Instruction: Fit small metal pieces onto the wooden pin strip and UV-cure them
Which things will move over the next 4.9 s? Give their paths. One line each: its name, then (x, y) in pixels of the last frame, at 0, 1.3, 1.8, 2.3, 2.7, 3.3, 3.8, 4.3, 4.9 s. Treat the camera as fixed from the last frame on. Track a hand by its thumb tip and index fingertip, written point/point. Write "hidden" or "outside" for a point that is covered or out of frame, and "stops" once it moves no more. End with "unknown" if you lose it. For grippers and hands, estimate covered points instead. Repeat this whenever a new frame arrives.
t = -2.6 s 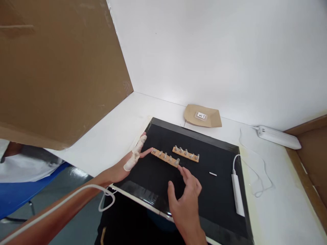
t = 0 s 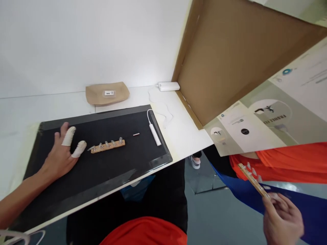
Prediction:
left hand: (86, 139)/(76, 123) (92, 143)/(83, 122) (90, 142)/(81, 122) (91, 141)/(80, 124) (93, 145)/(79, 125) (83, 162)/(86, 150) (98, 159)/(99, 149) (97, 154)/(101, 151) (98, 153)/(101, 151)

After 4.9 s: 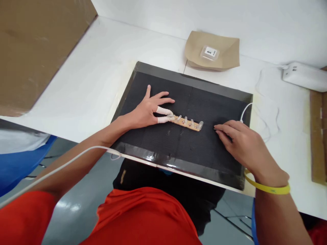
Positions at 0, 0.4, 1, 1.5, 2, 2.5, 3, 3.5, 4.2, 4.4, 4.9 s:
small silver metal bar: (216, 129) (218, 131) (203, 144) (197, 137) (195, 142) (170, 155) (185, 150) (199, 142) (193, 141) (191, 141) (171, 146)
nail tip on a metal pin: (171, 116) (172, 117) (169, 123) (178, 131) (177, 137) (182, 135) stops
left hand: (169, 118)/(172, 117) (171, 116)/(172, 119) (169, 126)/(167, 125) (178, 132)/(180, 131) (177, 136)/(177, 136) (184, 133)/(179, 132) stops
right hand: (218, 131)/(214, 128) (219, 134)/(217, 129) (205, 143)/(202, 140) (190, 143)/(185, 139) (186, 147)/(184, 144) (180, 152)/(176, 149) (182, 152)/(177, 146) (188, 150)/(184, 143) (165, 158)/(161, 155) (179, 151)/(174, 145) (177, 148)/(173, 144)

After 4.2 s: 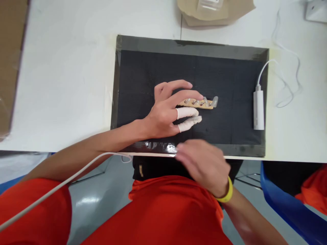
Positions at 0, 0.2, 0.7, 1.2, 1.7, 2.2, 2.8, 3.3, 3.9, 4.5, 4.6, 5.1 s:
small silver metal bar: (216, 122) (214, 122) (190, 133) (195, 129) (207, 122) (185, 130) (188, 128) (216, 119) (205, 125) stops
nail tip on a metal pin: (197, 119) (197, 119) (196, 118) (195, 117) (196, 118) (191, 114) (193, 118) (196, 114) (179, 100) stops
left hand: (198, 118)/(195, 115) (197, 117)/(195, 116) (197, 116)/(193, 113) (195, 117)/(193, 113) (195, 117)/(194, 114) (195, 114)/(191, 111) (194, 115)/(191, 113) (196, 113)/(191, 112) (179, 100)/(176, 102) (183, 101)/(177, 101) (184, 104)/(176, 100) (186, 116)/(185, 90)
right hand: (186, 148)/(182, 146) (199, 136)/(194, 132) (196, 134)/(192, 130) (198, 132)/(197, 126) (203, 129)/(201, 123) (195, 127)/(194, 121) (198, 124)/(197, 118) (211, 125)/(208, 120) (205, 125)/(207, 123) (204, 128)/(207, 125) (204, 129)/(207, 125) (215, 131)/(218, 128)

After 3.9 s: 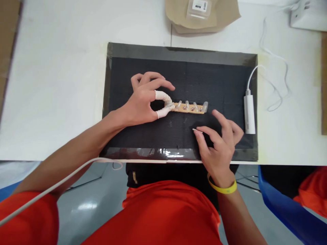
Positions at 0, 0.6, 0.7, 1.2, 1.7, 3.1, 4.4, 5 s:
small silver metal bar: (197, 131) (198, 132) (197, 132) (198, 132) (198, 132) (199, 132) (204, 134) (202, 135)
left hand: (170, 106)/(168, 107) (174, 107)/(168, 107) (175, 110)/(168, 106) (178, 121)/(176, 96) (171, 108)/(171, 107) (175, 122)/(179, 97) (178, 108)/(174, 106) (176, 104)/(173, 106)
right hand: (197, 130)/(198, 128) (197, 133)/(199, 130) (196, 134)/(199, 130) (207, 136)/(209, 134) (205, 136)/(209, 127) (204, 136)/(195, 128) (206, 136)/(204, 135) (205, 138)/(202, 137)

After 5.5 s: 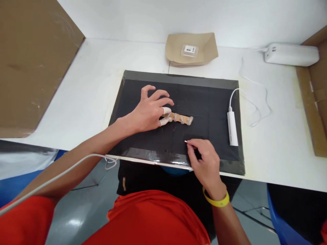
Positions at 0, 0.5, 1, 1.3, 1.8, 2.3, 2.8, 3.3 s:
nail tip on a metal pin: (168, 118) (169, 114) (170, 114) (170, 115) (162, 112) (155, 127) (155, 127) (166, 134)
left hand: (169, 113)/(166, 116) (166, 115)/(168, 115) (168, 112)/(166, 115) (170, 113)/(166, 116) (163, 110)/(158, 113) (159, 128)/(151, 127) (155, 130)/(154, 126) (167, 136)/(166, 134)

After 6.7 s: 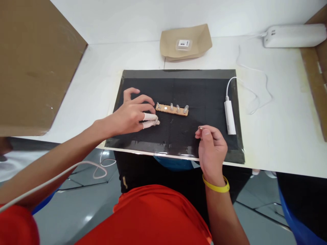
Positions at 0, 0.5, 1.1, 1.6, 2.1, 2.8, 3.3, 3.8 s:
small silver metal bar: (201, 128) (209, 131) (253, 109) (238, 150) (229, 157) (195, 163) (203, 155) (212, 162)
nail tip on a metal pin: (157, 122) (182, 153) (203, 178) (206, 147) stops
left hand: (157, 122)/(155, 123) (181, 154)/(184, 153) (198, 177)/(205, 178) (203, 145)/(206, 147) (202, 148)/(206, 148) (202, 149)/(205, 149) (206, 147)/(206, 143) (203, 148)/(206, 147)
right hand: (204, 128)/(199, 127) (211, 130)/(206, 128) (263, 109)/(242, 111) (229, 152)/(230, 149) (221, 157)/(221, 152) (202, 159)/(201, 154) (210, 155)/(208, 147) (211, 155)/(211, 149)

